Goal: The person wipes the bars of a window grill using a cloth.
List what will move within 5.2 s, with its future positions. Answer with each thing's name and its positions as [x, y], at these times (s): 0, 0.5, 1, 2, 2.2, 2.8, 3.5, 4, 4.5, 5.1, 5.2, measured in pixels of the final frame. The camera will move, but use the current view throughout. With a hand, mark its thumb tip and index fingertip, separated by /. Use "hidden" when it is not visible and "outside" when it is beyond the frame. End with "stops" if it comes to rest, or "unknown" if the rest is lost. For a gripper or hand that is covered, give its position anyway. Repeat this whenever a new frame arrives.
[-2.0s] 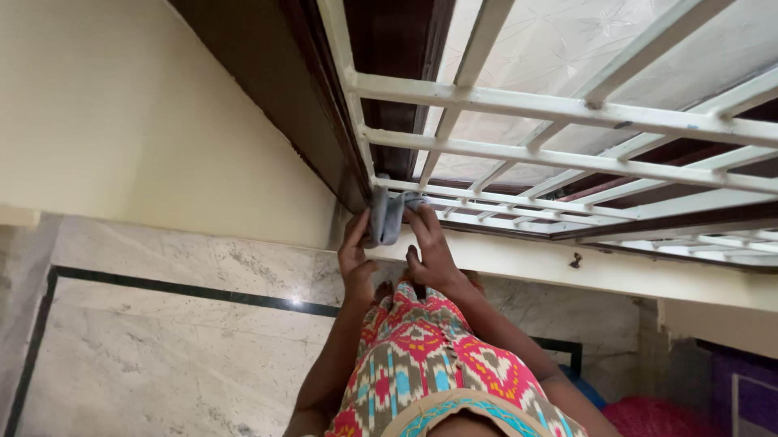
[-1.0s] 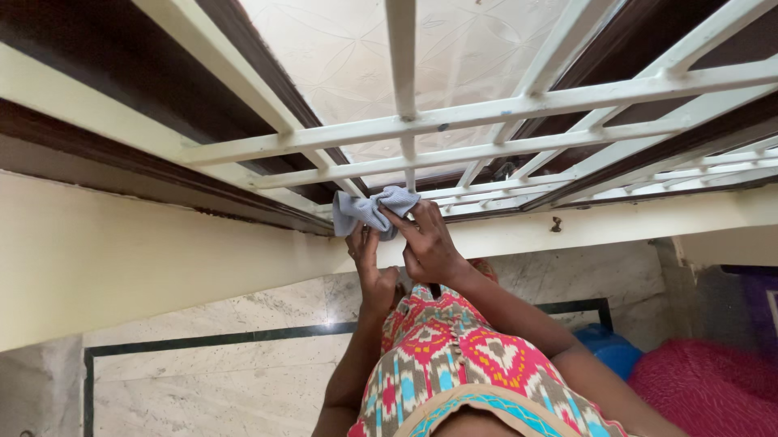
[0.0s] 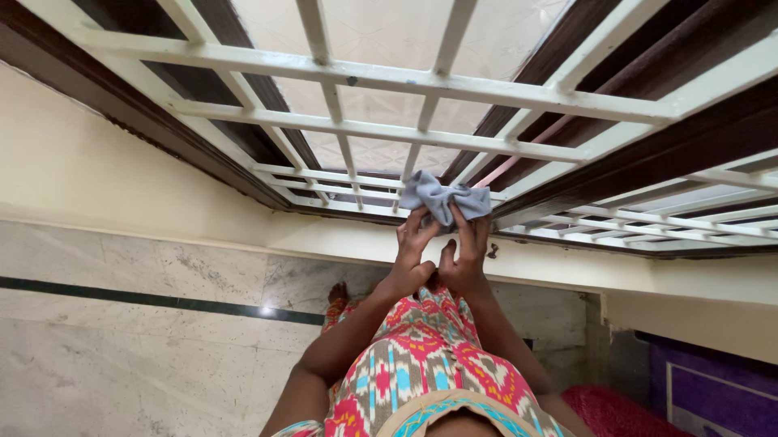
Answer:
blue-gray cloth: [445, 198] [481, 214] [458, 177] [287, 105] [303, 127] [310, 148] [347, 164] [357, 210] [379, 212] [366, 183] [362, 177]
left hand: [430, 265]/[442, 220] [421, 291]/[431, 219] [429, 258]/[437, 186] [284, 173]/[264, 131] [318, 176]/[312, 141] [294, 194]/[289, 137] [289, 225]/[311, 157] [283, 229]/[290, 195] [292, 240]/[305, 206] [328, 232]/[338, 167] [333, 225]/[346, 157]
right hand: [454, 242]/[453, 204] [528, 268]/[554, 230] [477, 233]/[485, 185] [284, 164]/[266, 113] [285, 179]/[270, 135] [323, 203]/[312, 182] [402, 202]/[407, 153] [415, 208]/[421, 199] [445, 226]/[449, 214] [425, 207]/[422, 194] [413, 197]/[410, 184]

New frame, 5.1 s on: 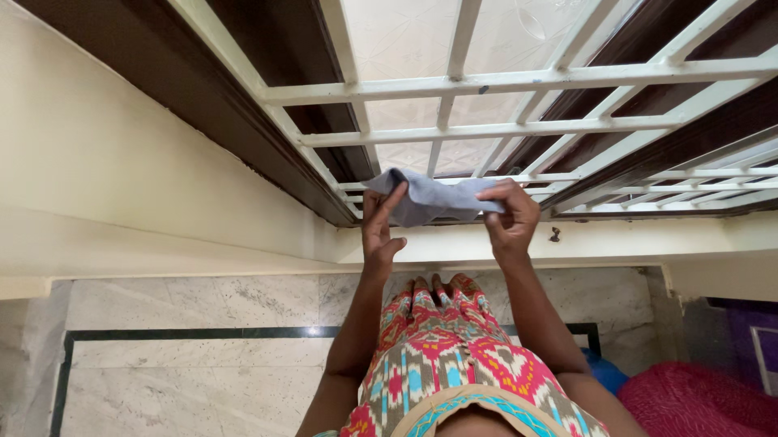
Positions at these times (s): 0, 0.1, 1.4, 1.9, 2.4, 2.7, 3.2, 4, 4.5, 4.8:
blue-gray cloth: [433, 198] [428, 193] [444, 227] [418, 183] [467, 216] [484, 170] [531, 180] [488, 184] [481, 191] [471, 185]
left hand: [404, 247]/[405, 188] [407, 241]/[411, 178] [382, 260]/[391, 211] [419, 233]/[412, 159] [430, 267]/[422, 223] [455, 215]/[469, 166] [492, 229]/[516, 168] [474, 223]/[483, 174] [466, 225]/[459, 178] [447, 223]/[434, 174]
right hand: [492, 209]/[486, 198] [478, 202]/[473, 191] [507, 256]/[504, 229] [431, 227]/[436, 164] [509, 256]/[515, 225] [469, 213]/[477, 172] [538, 216]/[573, 174] [471, 211]/[500, 178] [471, 215]/[509, 193] [472, 216]/[504, 192]

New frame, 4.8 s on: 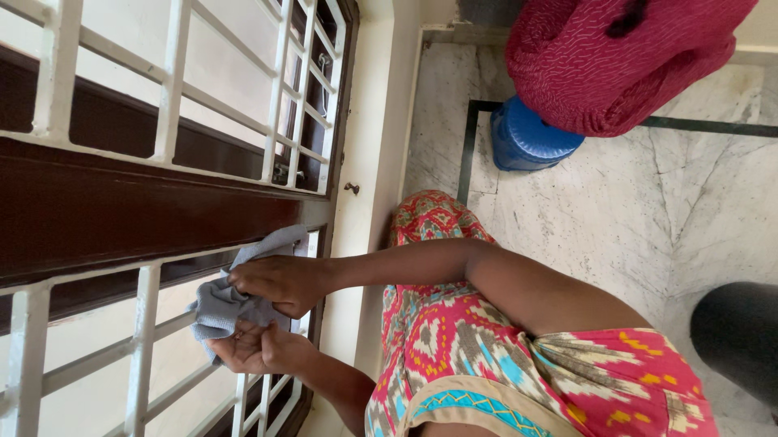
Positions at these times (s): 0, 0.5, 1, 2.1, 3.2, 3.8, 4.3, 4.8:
blue-gray cloth: [229, 301] [228, 294] [237, 283] [156, 376] [147, 421] stops
left hand: [265, 331]/[207, 335] [269, 318]/[216, 317] [271, 341]/[212, 303] [224, 355]/[165, 359] [193, 385]/[147, 399] [198, 387]/[145, 398] [206, 383]/[154, 392] [208, 387]/[153, 395]
right hand: [269, 297]/[238, 284] [267, 295]/[237, 283] [288, 287]/[248, 271] [185, 394]/[114, 410] [170, 419]/outside stops

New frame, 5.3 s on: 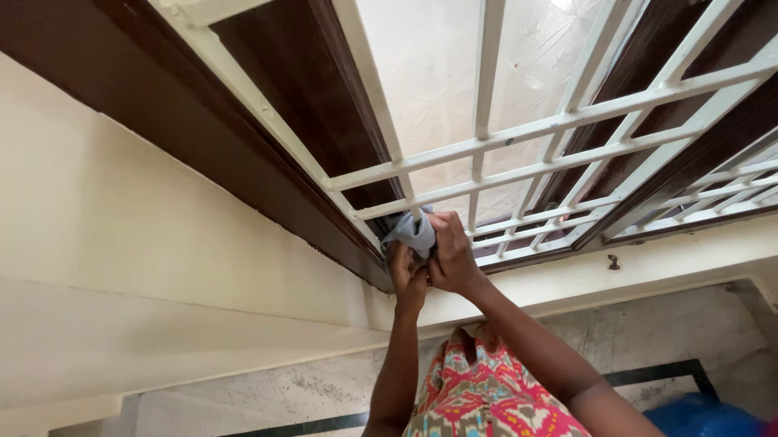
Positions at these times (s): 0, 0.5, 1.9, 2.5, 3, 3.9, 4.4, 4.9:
blue-gray cloth: [413, 233] [415, 232] [469, 237] [495, 248] [541, 236] [545, 239] [506, 227] [456, 230]
left hand: [424, 269]/[414, 226] [423, 269]/[416, 230] [451, 270]/[455, 227] [480, 294]/[486, 240] [521, 287]/[541, 239] [519, 291]/[539, 243] [490, 266]/[507, 236] [454, 278]/[444, 228]
right hand: [434, 251]/[425, 216] [429, 237]/[426, 214] [502, 242]/[519, 205] [512, 267]/[533, 233] [546, 269]/[559, 231] [542, 273]/[569, 227] [503, 264]/[526, 220] [471, 255]/[490, 208]

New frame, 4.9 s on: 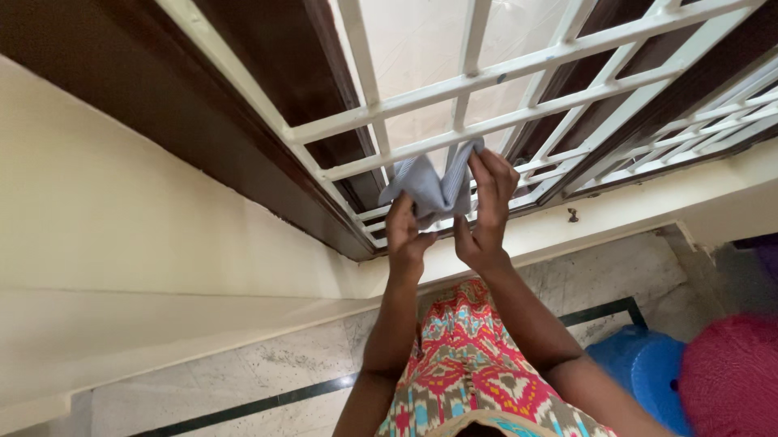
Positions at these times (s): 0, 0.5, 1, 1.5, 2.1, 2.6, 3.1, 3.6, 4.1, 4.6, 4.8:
blue-gray cloth: [434, 185] [440, 218] [399, 181] [400, 188] [398, 190] [395, 195] [396, 200] [409, 239] [426, 242] [416, 209] [427, 203]
left hand: [433, 236]/[419, 183] [444, 259]/[442, 211] [400, 221]/[384, 176] [403, 222]/[384, 180] [405, 228]/[383, 181] [404, 226]/[383, 186] [401, 228]/[385, 192] [395, 290]/[372, 251] [393, 299]/[379, 251] [395, 270]/[403, 219] [399, 267]/[417, 215]
right hand: [453, 209]/[473, 156] [444, 248]/[439, 210] [401, 214]/[397, 171] [401, 220]/[407, 186] [408, 222]/[408, 187] [414, 225]/[412, 190] [420, 230]/[413, 202] [454, 260]/[450, 218] [465, 266]/[472, 224] [434, 241]/[408, 211] [446, 233]/[422, 204]

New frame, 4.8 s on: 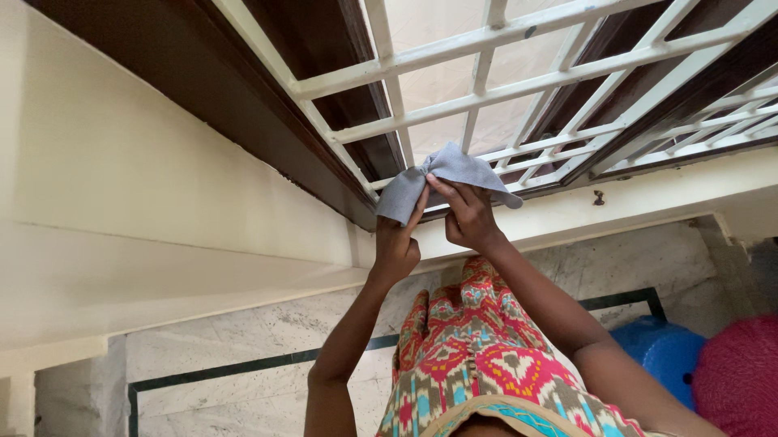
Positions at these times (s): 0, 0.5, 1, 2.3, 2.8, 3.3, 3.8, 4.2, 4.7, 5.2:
blue-gray cloth: [438, 175] [449, 170] [476, 167] [493, 166] [410, 201] [438, 194] [502, 176] [548, 170] [462, 189] [407, 221]
left hand: [406, 239]/[426, 186] [408, 230]/[439, 180] [442, 231]/[479, 179] [451, 225]/[480, 166] [400, 251]/[398, 203] [428, 246]/[436, 196] [485, 235]/[505, 181] [531, 224]/[562, 173] [449, 243]/[456, 196] [399, 277]/[392, 237]
right hand: [456, 208]/[432, 176] [465, 207]/[441, 170] [497, 203]/[474, 172] [520, 189]/[520, 142] [435, 233]/[414, 203] [471, 223]/[454, 198] [521, 213]/[517, 181] [575, 197]/[580, 163] [492, 224]/[482, 189] [456, 230]/[440, 205]

